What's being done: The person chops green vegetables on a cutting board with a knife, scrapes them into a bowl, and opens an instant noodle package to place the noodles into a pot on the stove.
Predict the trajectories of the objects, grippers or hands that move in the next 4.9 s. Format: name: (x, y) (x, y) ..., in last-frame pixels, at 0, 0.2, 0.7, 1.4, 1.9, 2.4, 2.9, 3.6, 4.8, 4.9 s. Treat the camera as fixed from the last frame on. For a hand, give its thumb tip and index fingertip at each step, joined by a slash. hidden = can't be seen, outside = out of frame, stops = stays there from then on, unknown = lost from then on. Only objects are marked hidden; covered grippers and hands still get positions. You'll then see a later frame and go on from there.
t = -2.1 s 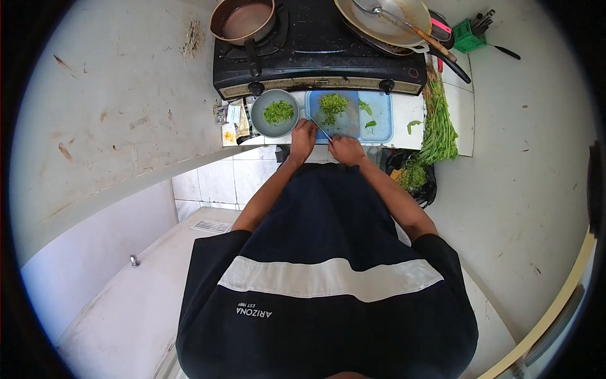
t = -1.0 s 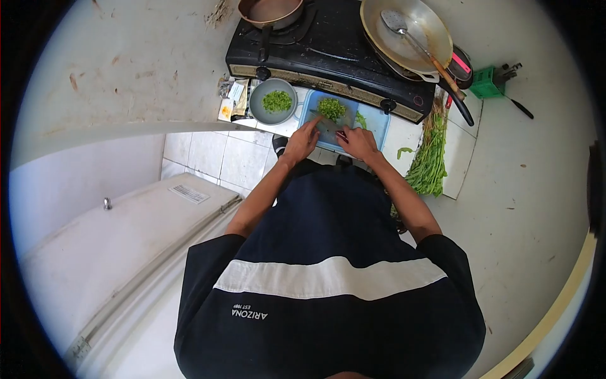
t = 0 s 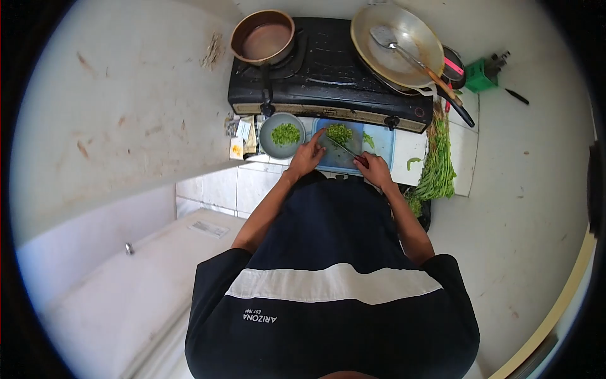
kitchen knife with red handle: (347, 150) (352, 151) (322, 141) (292, 121) (294, 124) (320, 131) (368, 155) (394, 175) (396, 166) (396, 166)
left hand: (323, 148)/(323, 126) (325, 140)/(329, 121) (286, 115)/(286, 114) (265, 107)/(269, 113) (261, 107)/(263, 117) (293, 117)/(293, 123) (347, 140)/(346, 138) (376, 157)/(382, 150) (372, 145)/(374, 142) (376, 150)/(380, 146)
right hand: (355, 160)/(363, 159) (355, 159)/(362, 162) (320, 146)/(328, 152) (291, 131)/(301, 136) (295, 135)/(303, 140) (319, 143)/(327, 149) (366, 167)/(364, 175) (389, 184)/(384, 191) (392, 177)/(389, 182) (392, 177)/(388, 183)

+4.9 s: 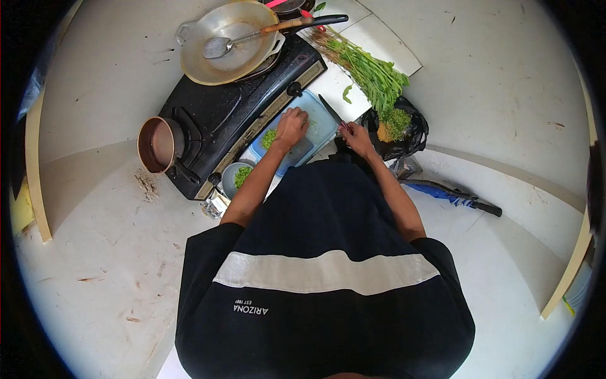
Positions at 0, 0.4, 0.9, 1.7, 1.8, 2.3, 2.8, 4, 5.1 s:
kitchen knife with red handle: (334, 114) (339, 113) (333, 115) (296, 111) (289, 113) (287, 112) (289, 124) (286, 155) (289, 156)
small bunch of green leaves: (302, 121) (295, 124) (286, 127) (292, 143) (296, 144) (303, 145) (305, 158) (277, 160) (281, 164)
left hand: (306, 121)/(306, 115) (309, 126)/(314, 119) (287, 111)/(289, 109) (290, 133)/(290, 129) (293, 134)/(293, 131) (296, 135)/(300, 133) (299, 146)/(302, 143) (273, 164)/(271, 161) (274, 164)/(274, 164)
right hand: (339, 125)/(343, 131) (342, 125)/(347, 130) (337, 126)/(341, 132) (303, 126)/(306, 126) (297, 128)/(298, 125) (298, 128)/(297, 127) (302, 134)/(303, 133) (295, 160)/(301, 154) (301, 161)/(307, 154)

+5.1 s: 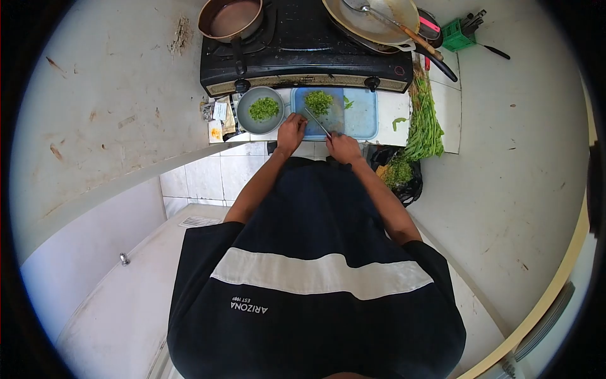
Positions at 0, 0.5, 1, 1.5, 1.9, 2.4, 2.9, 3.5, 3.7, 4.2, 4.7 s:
right hand: (327, 137)/(335, 136) (319, 133)/(327, 133) (321, 138)/(330, 136) (320, 135)/(328, 134) stops

